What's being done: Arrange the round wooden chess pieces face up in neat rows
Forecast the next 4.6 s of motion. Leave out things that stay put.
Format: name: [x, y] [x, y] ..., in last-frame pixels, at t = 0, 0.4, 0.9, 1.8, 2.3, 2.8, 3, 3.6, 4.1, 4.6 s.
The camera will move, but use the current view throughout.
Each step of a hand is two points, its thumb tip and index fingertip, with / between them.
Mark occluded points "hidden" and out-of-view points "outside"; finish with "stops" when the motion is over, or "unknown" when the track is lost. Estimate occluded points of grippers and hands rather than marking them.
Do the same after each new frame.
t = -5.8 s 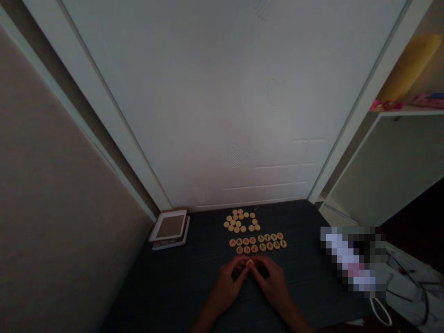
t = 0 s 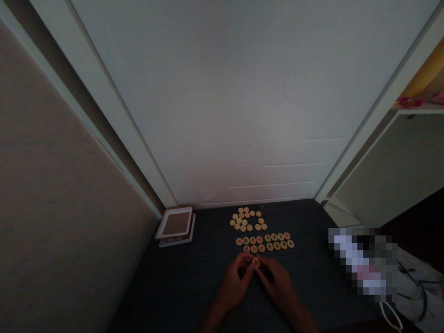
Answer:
round wooden chess piece with red character: [256, 263] [257, 263] [259, 265] [241, 255] [237, 253] [238, 254] [238, 254] [238, 252] stops
left hand: [256, 263]/[258, 261] [256, 265]/[259, 263] [259, 272]/[261, 266] [243, 262]/[244, 253] [237, 258]/[239, 252] [237, 260]/[238, 250] [237, 261]/[239, 254] [235, 260]/[240, 254] stops
right hand: [259, 272]/[255, 260] [259, 270]/[257, 261] [260, 268]/[259, 266] [262, 267]/[258, 263] [263, 266]/[258, 264] [256, 275]/[252, 260] [253, 277]/[249, 256] [249, 266]/[246, 250] stops

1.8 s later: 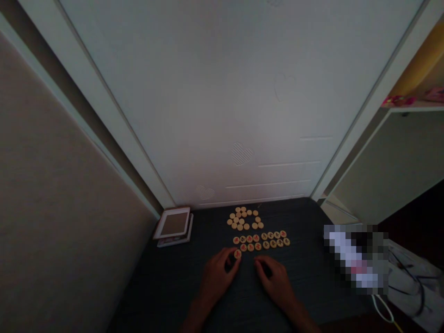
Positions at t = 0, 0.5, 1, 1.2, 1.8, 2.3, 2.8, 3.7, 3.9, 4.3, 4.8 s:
left hand: [239, 260]/[240, 251] [233, 256]/[235, 251] [234, 259]/[235, 249] [233, 259]/[235, 253] [231, 258]/[237, 253] [232, 257]/[238, 252] stops
right hand: [258, 265]/[254, 261] [258, 264]/[254, 261] [252, 272]/[248, 258] [248, 275]/[245, 254] [245, 264]/[242, 248] [245, 264]/[242, 249] [245, 264]/[242, 249] [245, 264]/[243, 249] [245, 263]/[243, 249] [249, 260]/[246, 249] [262, 225]/[261, 223]

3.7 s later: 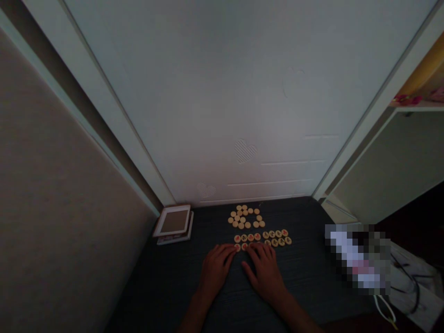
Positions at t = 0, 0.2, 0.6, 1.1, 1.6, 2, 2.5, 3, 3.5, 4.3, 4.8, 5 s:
round wooden chess piece with dark character: [262, 224] [262, 224] [262, 224] [262, 224] [262, 223] [258, 238] [252, 263] [252, 262] [253, 265] [253, 260] stops
left hand: [233, 254]/[239, 249] [233, 253]/[239, 249] [233, 253]/[237, 249] [232, 253]/[235, 252] [231, 252]/[234, 252] [232, 254]/[236, 253] [254, 265]/[257, 262] [251, 266]/[255, 260] [255, 267]/[255, 265] [252, 264]/[254, 260] stops
right hand: [246, 263]/[244, 248] [246, 262]/[244, 248] [250, 259]/[247, 248] [263, 224]/[262, 222] [263, 223]/[263, 224] [262, 245]/[259, 237] [255, 273]/[251, 265] [255, 269]/[252, 260] [256, 271]/[251, 264] [257, 265]/[253, 261] stops

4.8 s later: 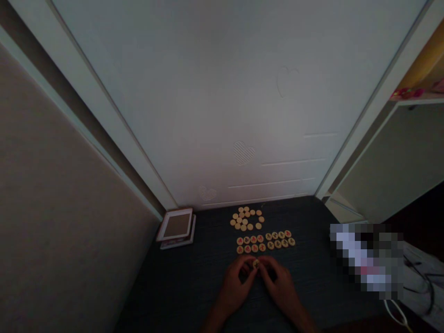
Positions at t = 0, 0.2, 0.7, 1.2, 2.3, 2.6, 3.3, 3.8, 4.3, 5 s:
right hand: [260, 267]/[256, 263] [260, 269]/[256, 263] [258, 276]/[252, 264] [257, 277]/[254, 265] [256, 274]/[255, 263] [258, 271]/[256, 261] stops

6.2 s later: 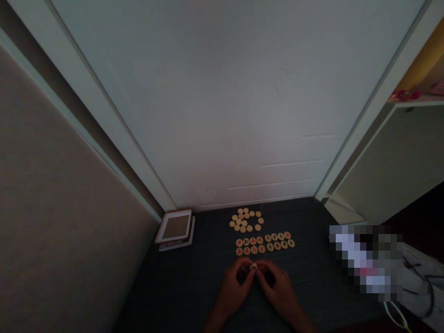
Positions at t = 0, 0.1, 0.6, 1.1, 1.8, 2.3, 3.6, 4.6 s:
round wooden chess piece with dark character: [254, 266] [253, 266] [253, 269] [255, 267] [255, 268] [257, 269] [297, 249] [295, 251]
right hand: [258, 273]/[255, 267] [257, 275]/[254, 267] [254, 278]/[252, 267] [256, 275]/[254, 265] [256, 277]/[254, 266] [258, 276]/[255, 266] [298, 257]/[297, 250] [297, 259]/[295, 251]

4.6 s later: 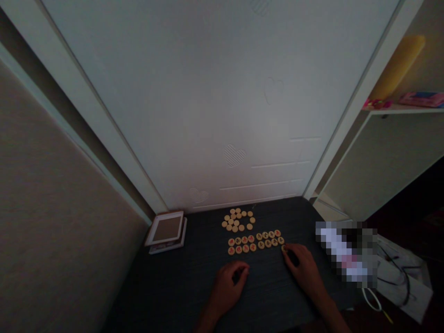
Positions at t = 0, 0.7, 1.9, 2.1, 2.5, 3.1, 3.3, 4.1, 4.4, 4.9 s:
round wooden chess piece with dark character: [225, 224] [225, 224] [217, 239] [234, 259] [249, 269] [249, 272] [250, 271] [252, 271] [252, 269] [250, 265]
left hand: [247, 271]/[250, 271] [238, 259]/[241, 260] [219, 243]/[221, 239] [235, 261]/[236, 254] [253, 272]/[253, 265] [253, 274]/[254, 271] [252, 272]/[253, 272] [251, 268]/[254, 268] [250, 267]/[254, 264] [251, 270]/[252, 262]
right hand: [285, 255]/[284, 248] [261, 272]/[257, 269] [258, 273]/[252, 269] [258, 274]/[252, 265] [258, 277]/[250, 268] [255, 277]/[248, 271] [255, 277]/[249, 272] [252, 278]/[249, 270] [254, 277]/[249, 266] [257, 275]/[249, 261]

